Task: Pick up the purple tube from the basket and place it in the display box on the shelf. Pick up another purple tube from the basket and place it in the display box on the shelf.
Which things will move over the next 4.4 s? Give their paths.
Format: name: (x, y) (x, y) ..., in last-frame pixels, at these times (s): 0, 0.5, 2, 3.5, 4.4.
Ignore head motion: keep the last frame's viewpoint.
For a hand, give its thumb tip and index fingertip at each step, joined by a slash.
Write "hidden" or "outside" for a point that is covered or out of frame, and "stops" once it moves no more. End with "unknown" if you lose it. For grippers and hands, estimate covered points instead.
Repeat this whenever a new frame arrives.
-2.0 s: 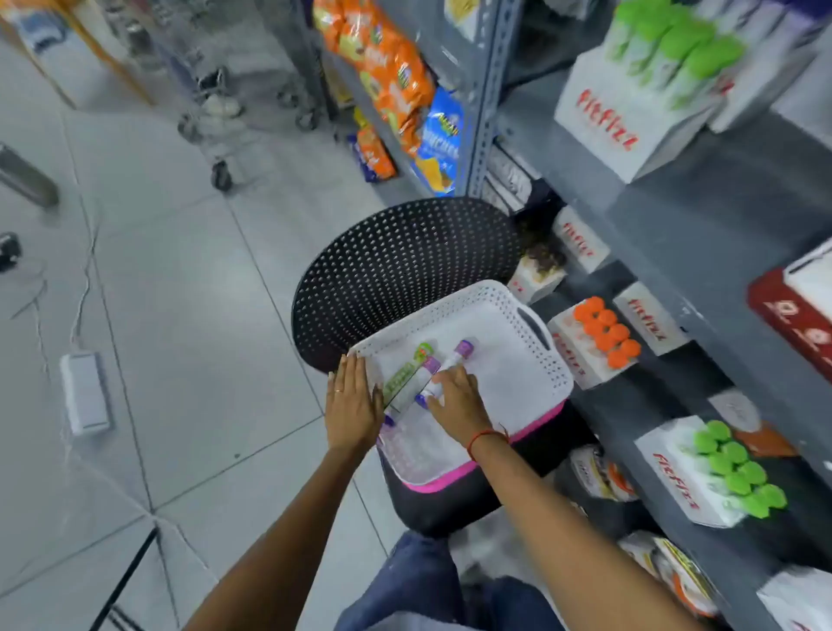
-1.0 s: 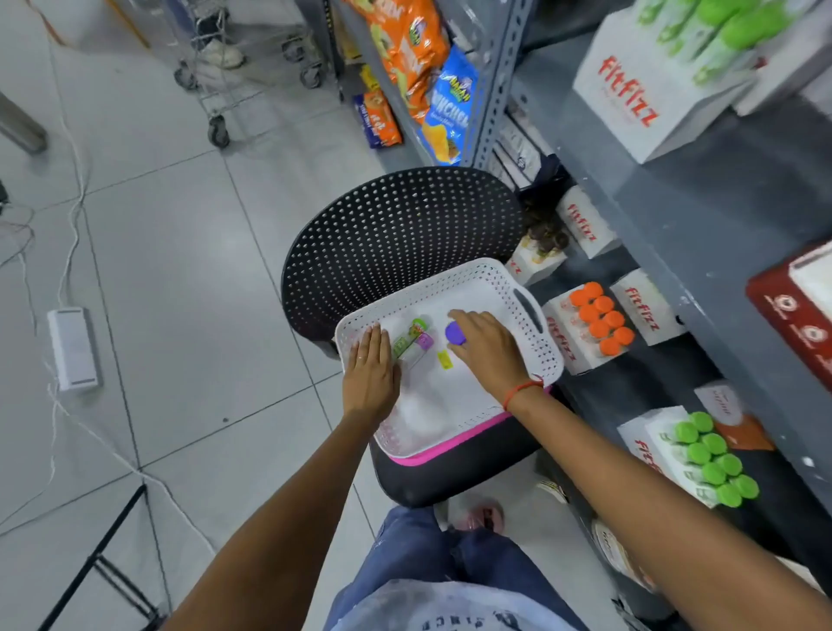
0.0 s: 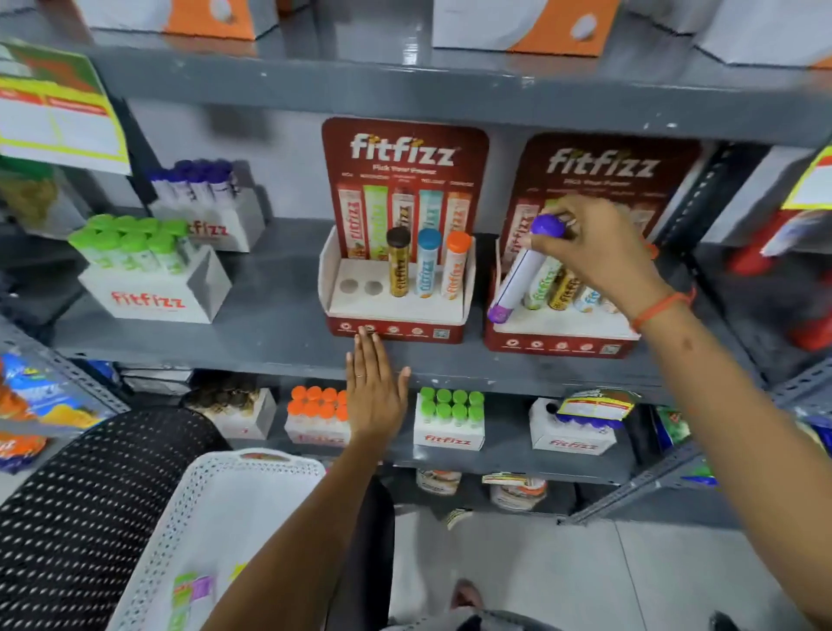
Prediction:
purple-capped white tube: (524, 269) (543, 249) (543, 245) (473, 279) (473, 279)
purple-capped white tube: (199, 605) (199, 605) (199, 605) (199, 605) outside
left hand: (403, 367)/(371, 338) (405, 365)/(370, 338) (408, 368)/(371, 338) (378, 378)/(339, 353) outside
right hand: (520, 238)/(538, 223) (539, 234)/(543, 224) (539, 224)/(541, 206) (419, 295)/(423, 267) outside

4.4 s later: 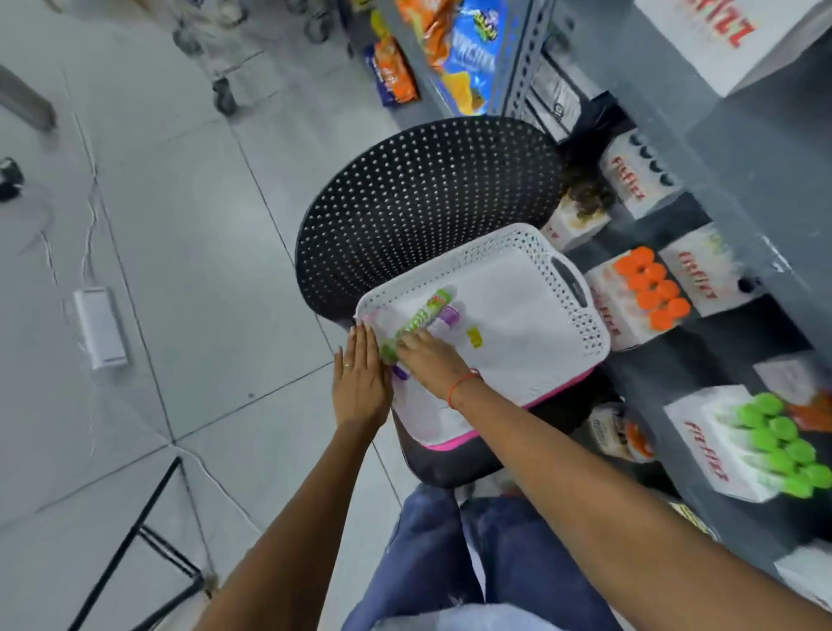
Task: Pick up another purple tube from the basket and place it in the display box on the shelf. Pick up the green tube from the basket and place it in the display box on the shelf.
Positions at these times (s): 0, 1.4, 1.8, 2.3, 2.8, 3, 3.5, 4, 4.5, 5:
purple-capped white tube: (426, 342) outside hidden outside outside outside outside outside outside outside
left hand: (382, 358)/(364, 325) (811, 269)/(801, 191) outside outside outside outside outside outside (589, 301)/(564, 260) (382, 359)/(365, 327)
right hand: (408, 355)/(402, 349) outside outside outside outside outside outside outside (688, 249)/(697, 225) (422, 338)/(407, 324)

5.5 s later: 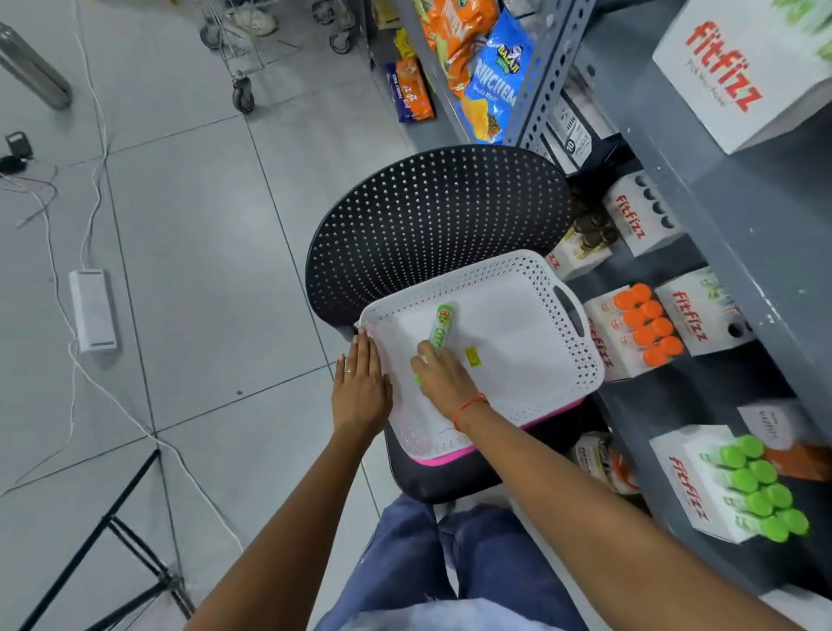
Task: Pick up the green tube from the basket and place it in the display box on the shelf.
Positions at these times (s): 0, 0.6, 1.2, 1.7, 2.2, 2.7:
green-capped tube: (437, 338) (613, 362) hidden hidden hidden outside
left hand: (382, 369)/(365, 335) (476, 341)/(456, 302) (815, 306)/(816, 247) outside/(827, 253) outside/(831, 255) outside
right hand: (430, 372)/(421, 362) (583, 351)/(591, 328) outside outside outside outside

